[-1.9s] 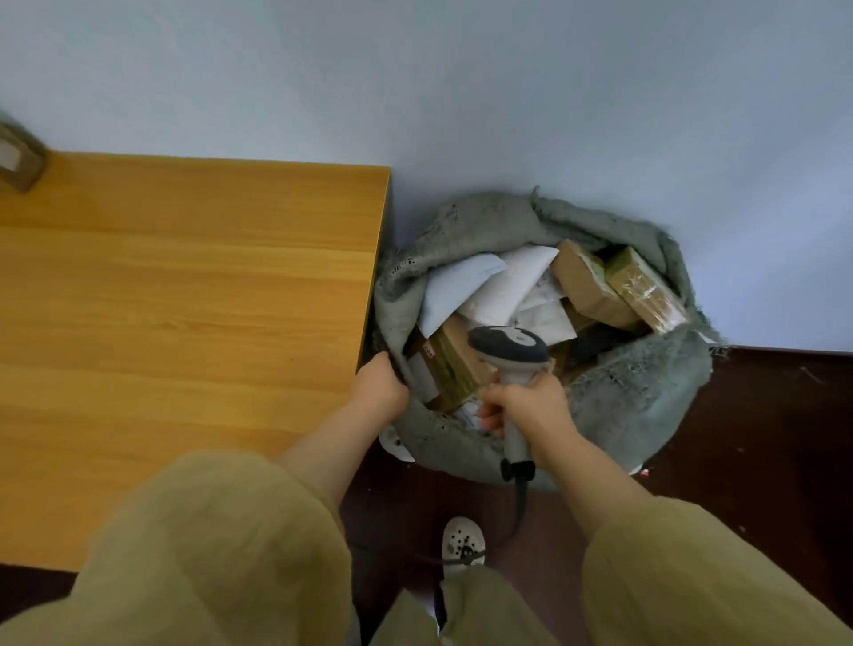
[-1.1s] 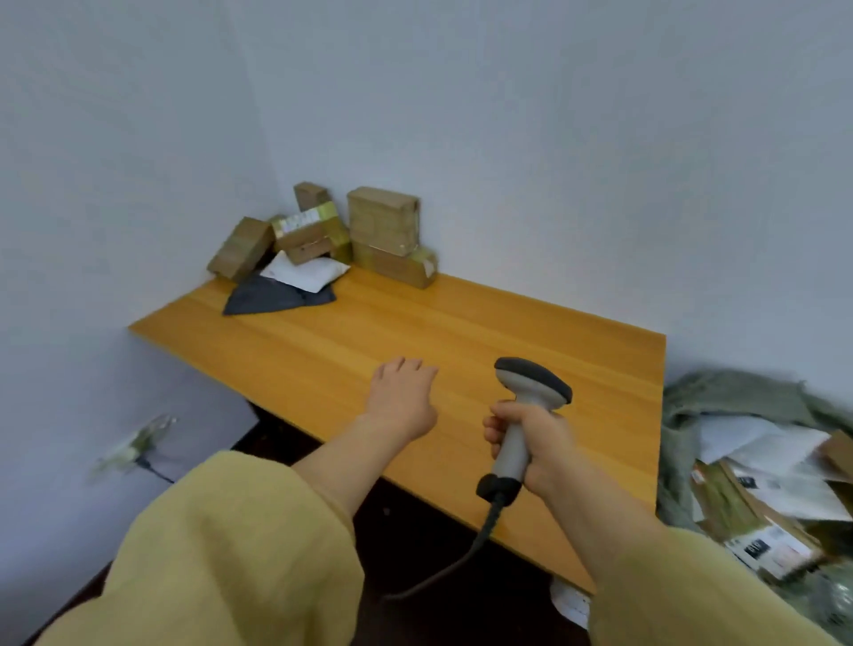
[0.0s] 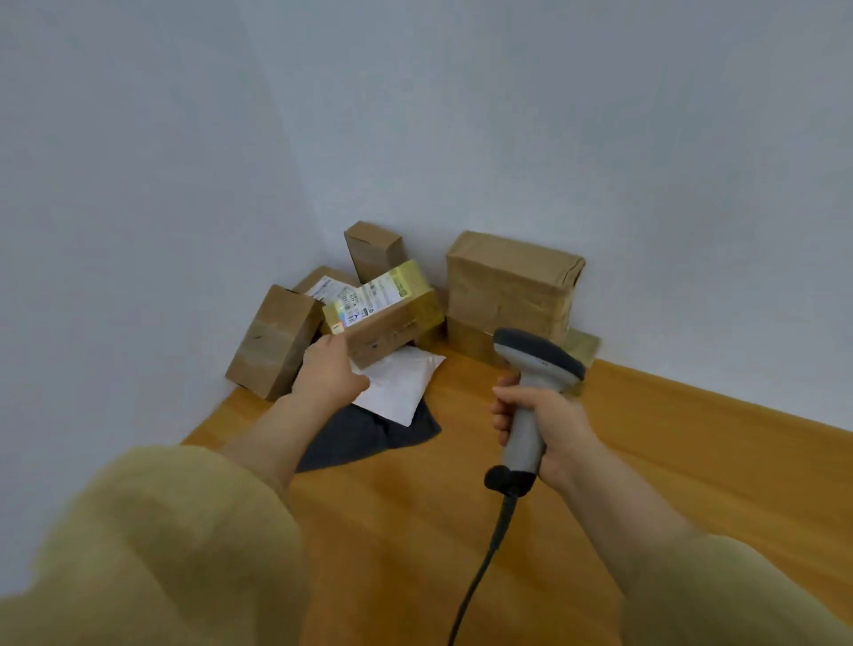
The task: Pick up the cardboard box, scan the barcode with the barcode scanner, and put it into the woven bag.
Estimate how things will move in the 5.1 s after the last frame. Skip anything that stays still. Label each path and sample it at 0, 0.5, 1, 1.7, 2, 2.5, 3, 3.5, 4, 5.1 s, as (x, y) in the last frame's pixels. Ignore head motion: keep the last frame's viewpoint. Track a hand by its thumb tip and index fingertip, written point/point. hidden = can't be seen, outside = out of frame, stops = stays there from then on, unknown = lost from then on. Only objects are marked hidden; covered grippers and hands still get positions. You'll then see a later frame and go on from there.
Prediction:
gray barcode scanner: (532, 390) (457, 347) (557, 411) (746, 627) outside outside outside outside outside hidden
yellow-taped cardboard box with label: (384, 313) (389, 310) (439, 407) (551, 494) (491, 475) (444, 469) (443, 464) (454, 445) outside outside
left hand: (365, 380)/(351, 344) (364, 348)/(343, 293) (382, 433)/(413, 349) (522, 459)/(494, 382) (475, 456)/(436, 379) (429, 452)/(393, 369) (431, 454)/(394, 370) (439, 437)/(396, 357) outside unknown
right hand: (490, 395)/(495, 390) (426, 355)/(432, 351) (515, 399)/(527, 405) (671, 617)/(668, 593) outside outside outside outside outside unknown

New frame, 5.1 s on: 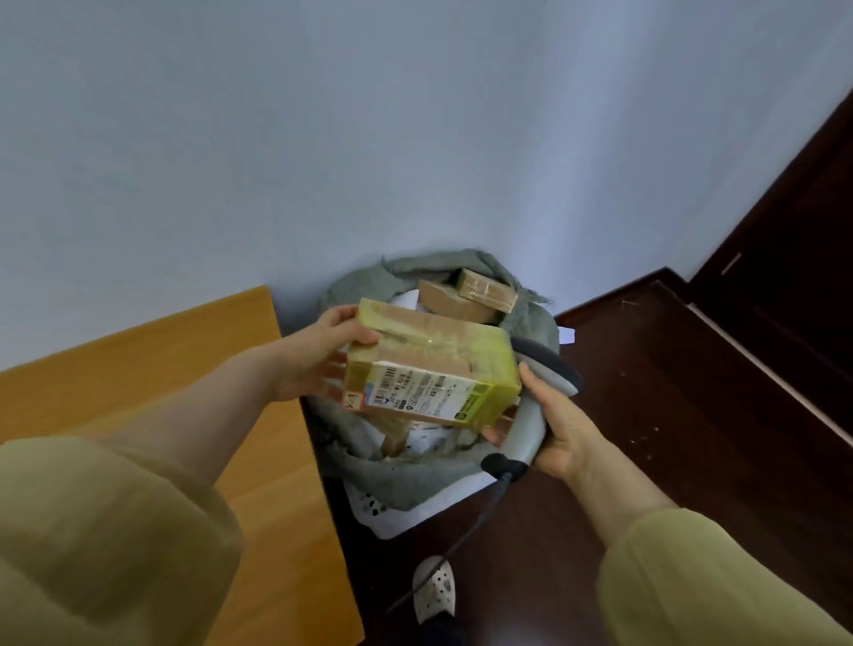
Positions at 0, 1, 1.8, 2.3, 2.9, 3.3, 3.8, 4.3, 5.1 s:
gray barcode scanner: (536, 397) (563, 337) (583, 326) (566, 336) (594, 373) (572, 411) (203, 636) outside outside
yellow-taped cardboard box with label: (431, 366) (433, 346) (504, 379) (480, 389) (480, 389) (480, 389) hidden hidden hidden
left hand: (384, 343)/(376, 321) (458, 309)/(400, 281) (516, 371)/(497, 354) (484, 351)/(465, 338) (497, 441)/(470, 416) (471, 466)/(439, 433) outside unknown
right hand: (507, 370)/(494, 384) (564, 365)/(555, 338) (578, 346)/(573, 342) (567, 364)/(556, 351) (595, 401)/(580, 383) (561, 434)/(552, 434) outside outside outside

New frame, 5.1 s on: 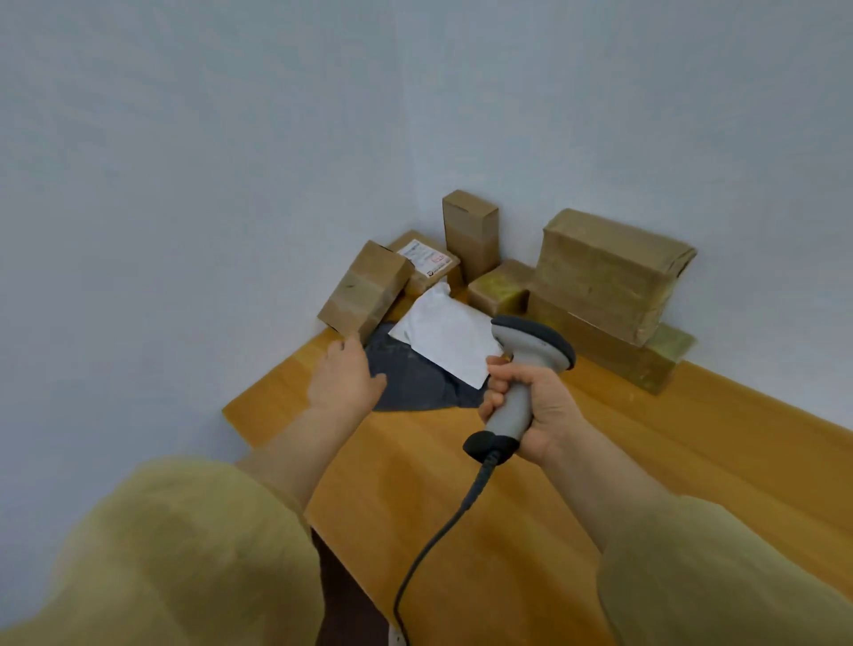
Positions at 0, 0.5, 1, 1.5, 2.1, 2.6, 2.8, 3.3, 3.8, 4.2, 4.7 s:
gray barcode scanner: (522, 376) (456, 305) (456, 306) (532, 403) (619, 468) (635, 475) (630, 472) (688, 484) outside hidden hidden
flat brown cardboard box with label: (365, 290) (362, 283) (365, 262) (393, 322) (443, 371) (437, 367) (436, 365) (488, 374) outside hidden hidden
left hand: (383, 374)/(357, 347) (395, 312)/(357, 270) (371, 278)/(356, 251) (377, 333)/(363, 317) (423, 372)/(409, 337) (425, 359)/(407, 322) (424, 355)/(410, 317) (469, 360)/(464, 340) outside unknown
right hand: (483, 375)/(487, 367) (429, 306)/(432, 301) (428, 309)/(429, 305) (480, 436)/(482, 412) (529, 493)/(557, 491) (533, 498)/(564, 499) (530, 492)/(556, 493) (590, 488)/(602, 462) outside unknown

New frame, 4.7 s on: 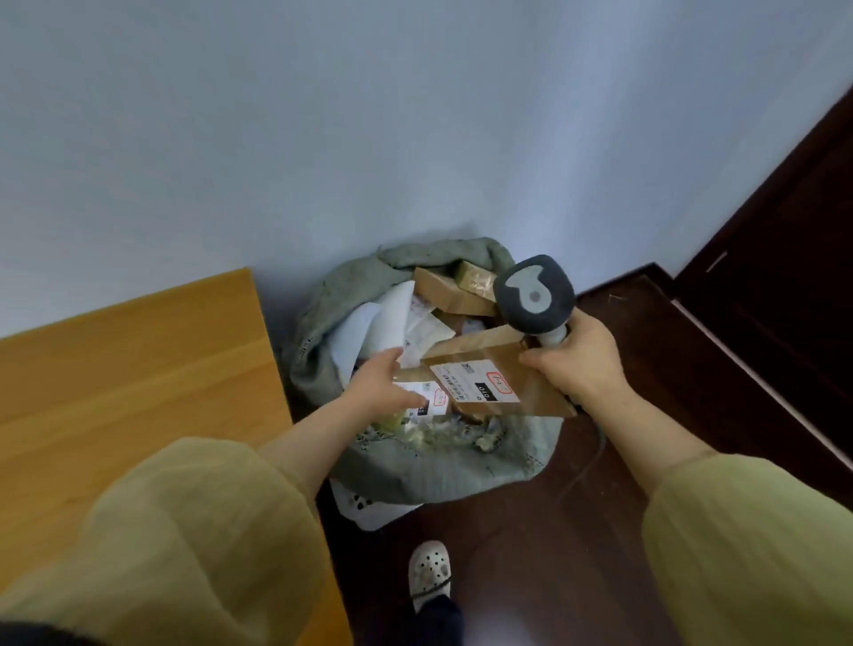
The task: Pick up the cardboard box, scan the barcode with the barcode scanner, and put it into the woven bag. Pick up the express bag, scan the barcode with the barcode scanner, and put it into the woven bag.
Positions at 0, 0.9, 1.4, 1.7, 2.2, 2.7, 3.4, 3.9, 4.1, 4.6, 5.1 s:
gray barcode scanner: (540, 309) (566, 332) (562, 345) (545, 367) (270, 541) outside outside outside outside outside outside
flat brown cardboard box with label: (496, 376) (435, 350) (458, 360) (465, 348) (478, 341) stops
left hand: (427, 403)/(400, 350) (455, 334)/(426, 349) (480, 353)/(472, 365) (475, 369)/(463, 326) (88, 607)/(49, 516) outside outside outside outside unknown
right hand: (522, 352)/(534, 328) (551, 356)/(556, 353) (541, 367)/(546, 360) (516, 377)/(516, 380) (203, 578)/(199, 585) outside outside outside outside outside outside

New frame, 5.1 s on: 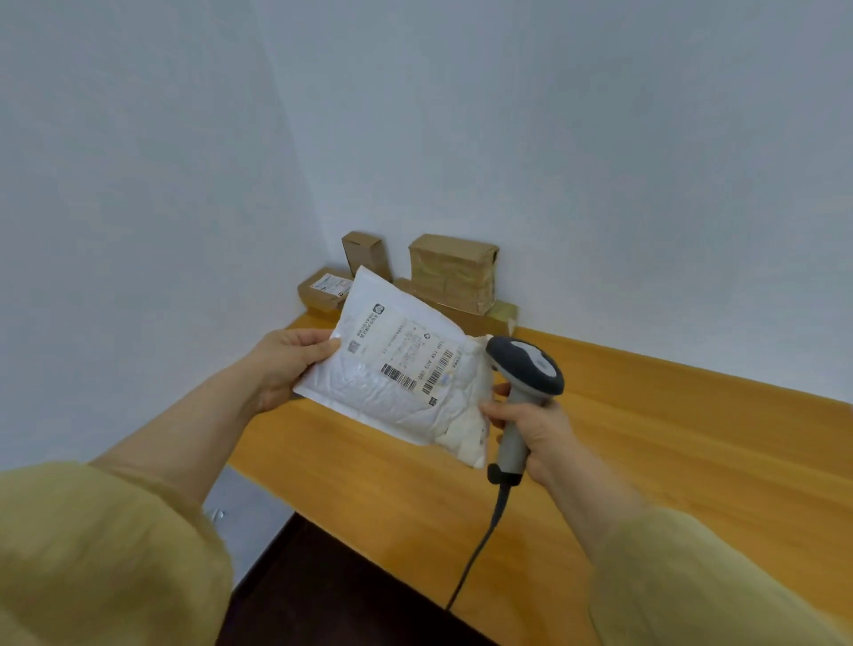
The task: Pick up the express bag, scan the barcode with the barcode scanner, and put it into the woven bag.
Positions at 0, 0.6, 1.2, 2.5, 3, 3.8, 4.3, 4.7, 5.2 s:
gray barcode scanner: (522, 394) (554, 342) (507, 354) (758, 493) outside outside outside outside (683, 528)
white express bag: (404, 366) (422, 359) (416, 296) (588, 388) outside outside outside outside hidden
left hand: (340, 345)/(349, 344) (390, 347)/(400, 336) (399, 313)/(396, 298) (547, 385)/(550, 378) outside outside outside outside (508, 477)/(479, 417)
right hand: (476, 409)/(493, 396) (512, 347)/(526, 347) (460, 365)/(471, 369) (693, 468)/(709, 467) outside outside outside outside (623, 517)/(626, 521)

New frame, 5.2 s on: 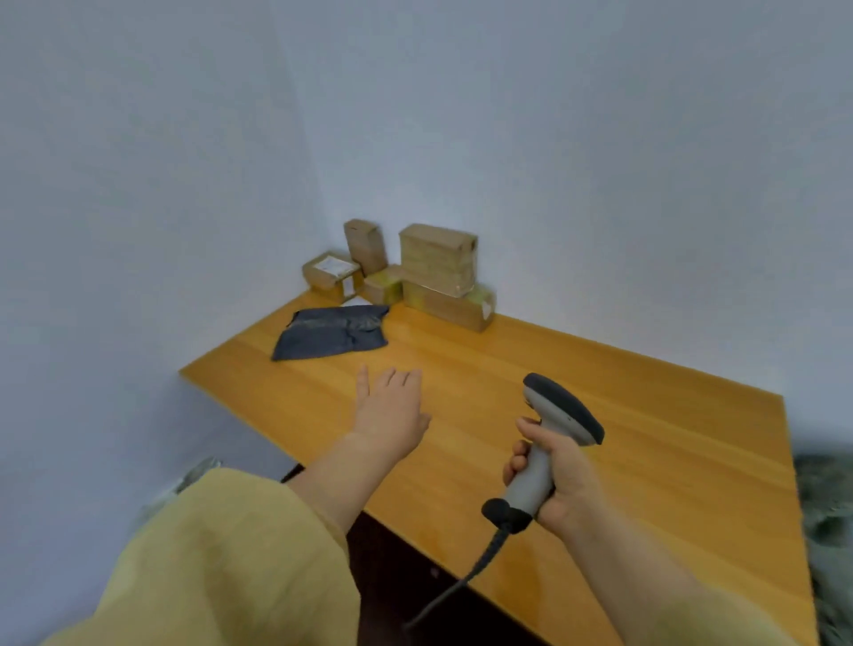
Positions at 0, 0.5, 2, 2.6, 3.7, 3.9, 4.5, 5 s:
gray barcode scanner: (552, 437) (404, 345) (365, 315) (362, 335) (365, 341) (360, 348) (357, 345) (446, 384)
dark gray express bag: (332, 332) (332, 332) (326, 328) (340, 374) (325, 323) (324, 324) (333, 319) (407, 340)
left hand: (433, 402)/(417, 356) (311, 352)/(306, 332) (292, 297)/(293, 298) (318, 372)/(307, 365) (305, 285)/(306, 282) (305, 284)/(306, 282) (313, 283)/(316, 279) (397, 307)/(400, 306)
right hand: (509, 428)/(511, 431) (378, 341)/(379, 343) (345, 318)/(347, 316) (341, 336)/(345, 342) (348, 373)/(354, 351) (347, 380)/(351, 367) (348, 373)/(351, 366) (419, 413)/(430, 401)

